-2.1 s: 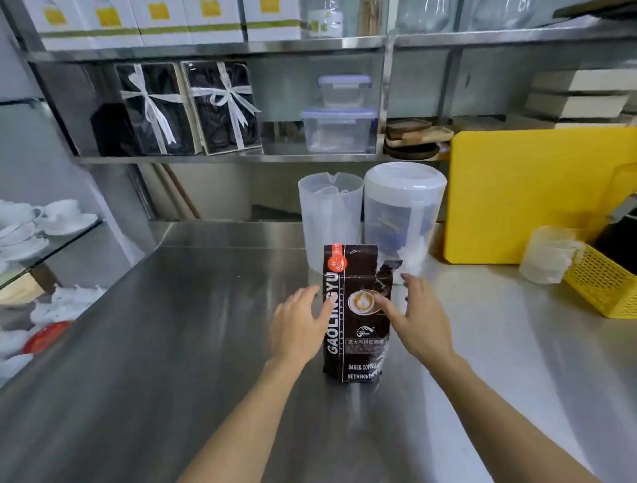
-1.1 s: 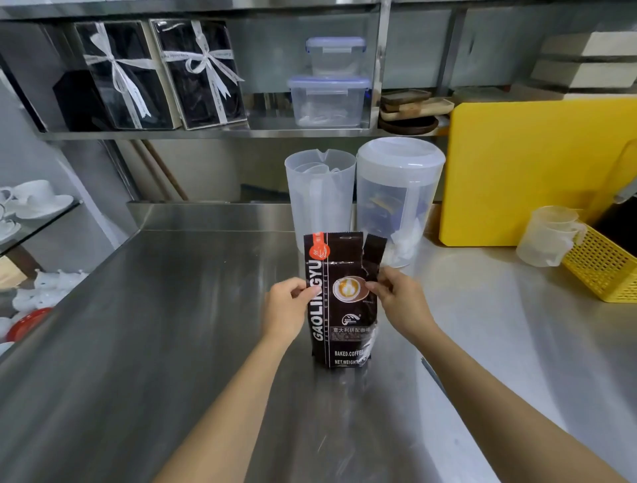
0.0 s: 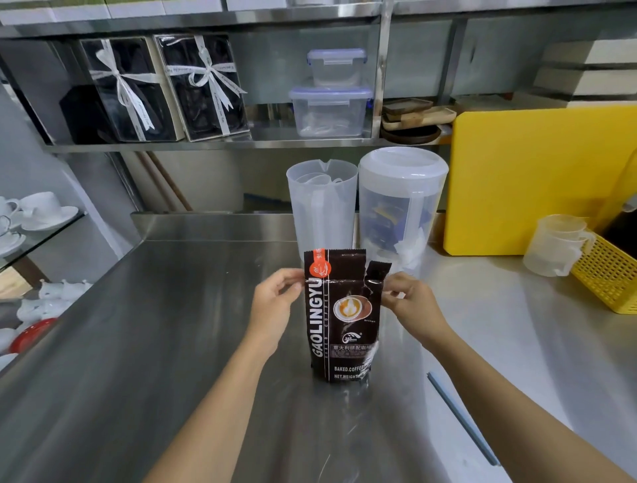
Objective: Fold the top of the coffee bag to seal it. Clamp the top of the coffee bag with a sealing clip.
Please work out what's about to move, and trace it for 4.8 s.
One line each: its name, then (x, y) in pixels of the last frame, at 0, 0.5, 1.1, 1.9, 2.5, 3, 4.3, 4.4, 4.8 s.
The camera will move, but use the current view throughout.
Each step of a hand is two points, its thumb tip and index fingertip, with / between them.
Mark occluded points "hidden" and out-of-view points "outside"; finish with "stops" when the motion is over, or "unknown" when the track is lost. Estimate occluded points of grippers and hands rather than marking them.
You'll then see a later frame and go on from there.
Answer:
dark brown coffee bag: (343, 319) (343, 328) (344, 330) (347, 332) (349, 329) (349, 329) (357, 334) (357, 334) (352, 338)
light blue sealing clip: (463, 418) (463, 418) (463, 418) (463, 418) (463, 418) (463, 418) (463, 418) (478, 420) (451, 362)
left hand: (302, 286)/(314, 275) (309, 286)/(318, 280) (309, 282)/(324, 285) (330, 292)/(327, 290) (346, 275)/(352, 269) (361, 277)/(365, 270) (382, 278)/(382, 277) (381, 279)/(382, 278) (379, 284)/(380, 282)
right hand: (378, 294)/(367, 295) (380, 285)/(371, 270) (385, 290)/(372, 282) (368, 285)/(366, 282) (371, 276)/(371, 278) (368, 277)/(364, 277) (446, 409)/(463, 391) (453, 432)/(469, 411) (458, 381)/(463, 378)

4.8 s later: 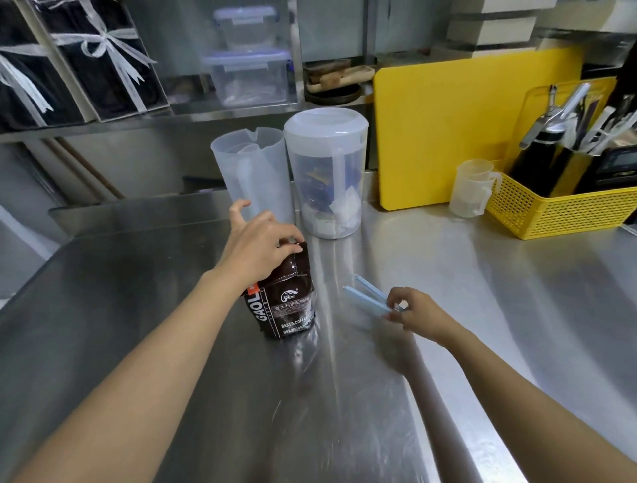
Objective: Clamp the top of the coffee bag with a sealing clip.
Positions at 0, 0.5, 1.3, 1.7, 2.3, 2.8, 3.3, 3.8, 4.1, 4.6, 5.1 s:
light blue sealing clip: (376, 298) (332, 254) (297, 253) (281, 257) (279, 256) (269, 252) (258, 256) (265, 255) (265, 248) (268, 248) (264, 239)
left hand: (302, 237)/(304, 235) (299, 235)/(302, 232) (297, 236)/(298, 237) (299, 235)/(301, 237) (268, 253)/(264, 254) (257, 240)/(259, 244) (231, 264)/(225, 257) (233, 262)/(233, 260) (244, 258)/(236, 254) (264, 283)/(254, 277) (279, 317)/(253, 284)
right hand: (389, 315)/(392, 312) (345, 268)/(347, 263) (305, 260)/(291, 247) (299, 260)/(283, 232) (294, 259)/(289, 236) (289, 254)/(280, 234) (288, 257)/(279, 238) (294, 255)/(284, 239) (289, 251)/(285, 231) (301, 288)/(304, 272) (288, 314)/(298, 264)

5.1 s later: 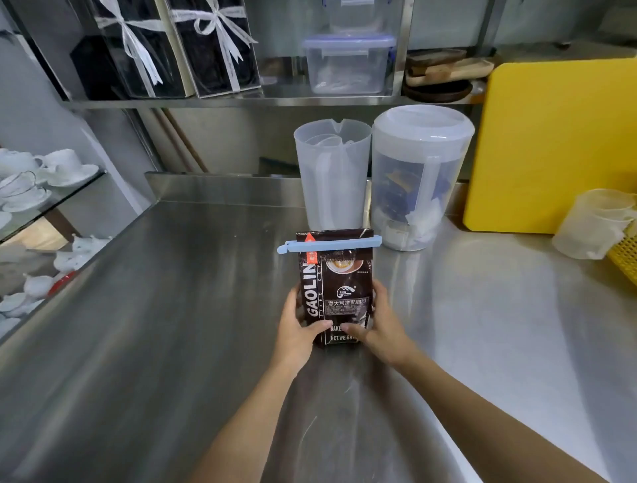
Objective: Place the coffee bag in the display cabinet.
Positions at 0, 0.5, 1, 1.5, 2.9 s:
dark brown coffee bag: (336, 288) (190, 281) hidden hidden hidden
light blue sealing clip: (330, 244) (155, 205) hidden hidden hidden
left hand: (330, 328)/(310, 286) (197, 350)/(125, 291) unknown
right hand: (340, 329)/(361, 277) (210, 349)/(229, 259) unknown

